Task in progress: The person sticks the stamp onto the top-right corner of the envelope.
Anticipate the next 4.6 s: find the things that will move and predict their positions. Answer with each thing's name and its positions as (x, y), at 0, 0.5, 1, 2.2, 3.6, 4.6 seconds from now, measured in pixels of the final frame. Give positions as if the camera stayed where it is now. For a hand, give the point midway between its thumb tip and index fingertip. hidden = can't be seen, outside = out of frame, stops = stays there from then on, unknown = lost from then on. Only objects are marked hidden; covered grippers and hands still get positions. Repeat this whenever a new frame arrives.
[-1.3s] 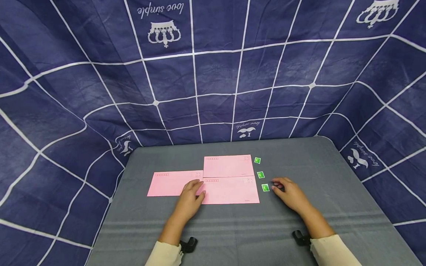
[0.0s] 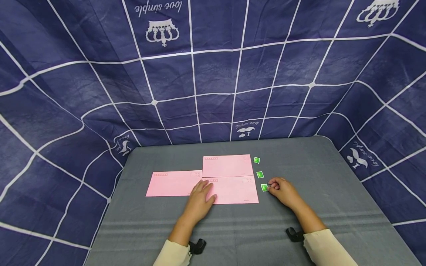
green postage stamp: (264, 188) (265, 188) (265, 187) (265, 187) (258, 183) (251, 182)
right hand: (269, 189) (268, 189) (268, 189) (269, 189) (260, 185) (254, 185)

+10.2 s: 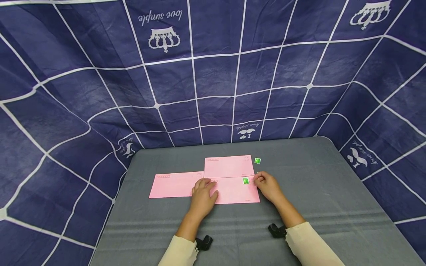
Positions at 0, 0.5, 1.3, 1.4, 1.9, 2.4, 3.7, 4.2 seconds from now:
left hand: (214, 189) (208, 188) (198, 187) (196, 187) (191, 188) (185, 188) (175, 190) (175, 190)
right hand: (254, 182) (257, 182) (261, 180) (262, 180) stops

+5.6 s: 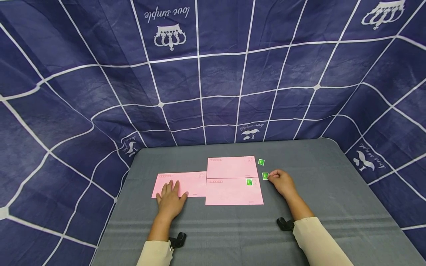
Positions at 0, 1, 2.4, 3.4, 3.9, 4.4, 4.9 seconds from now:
green postage stamp: (266, 176) (265, 176) (260, 174) (253, 175) (249, 175) (246, 175) (242, 176)
right hand: (269, 179) (268, 179) (263, 177) (256, 178) (252, 178) (249, 179) (244, 180)

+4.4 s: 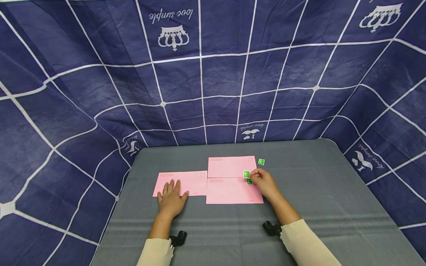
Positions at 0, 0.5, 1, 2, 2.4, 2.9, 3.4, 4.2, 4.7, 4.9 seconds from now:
green postage stamp: (247, 174) (243, 175) (238, 175) (231, 175) (227, 174) (224, 174) (219, 174) (214, 174) (211, 176) (210, 175)
right hand: (249, 178) (245, 179) (240, 179) (232, 179) (228, 178) (224, 178) (220, 178) (214, 178) stops

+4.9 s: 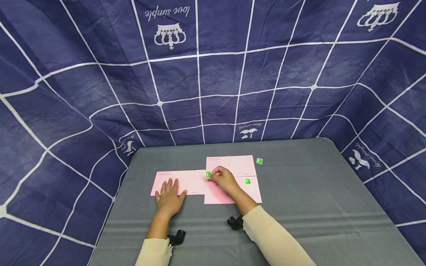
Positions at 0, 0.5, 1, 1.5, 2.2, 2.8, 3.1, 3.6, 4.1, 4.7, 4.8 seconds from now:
green postage stamp: (208, 175) (207, 175) (204, 174) (203, 175) (201, 173) (200, 174) (199, 174) (197, 174) stops
right hand: (209, 178) (208, 177) (205, 178) (203, 178) (201, 177) (200, 178) stops

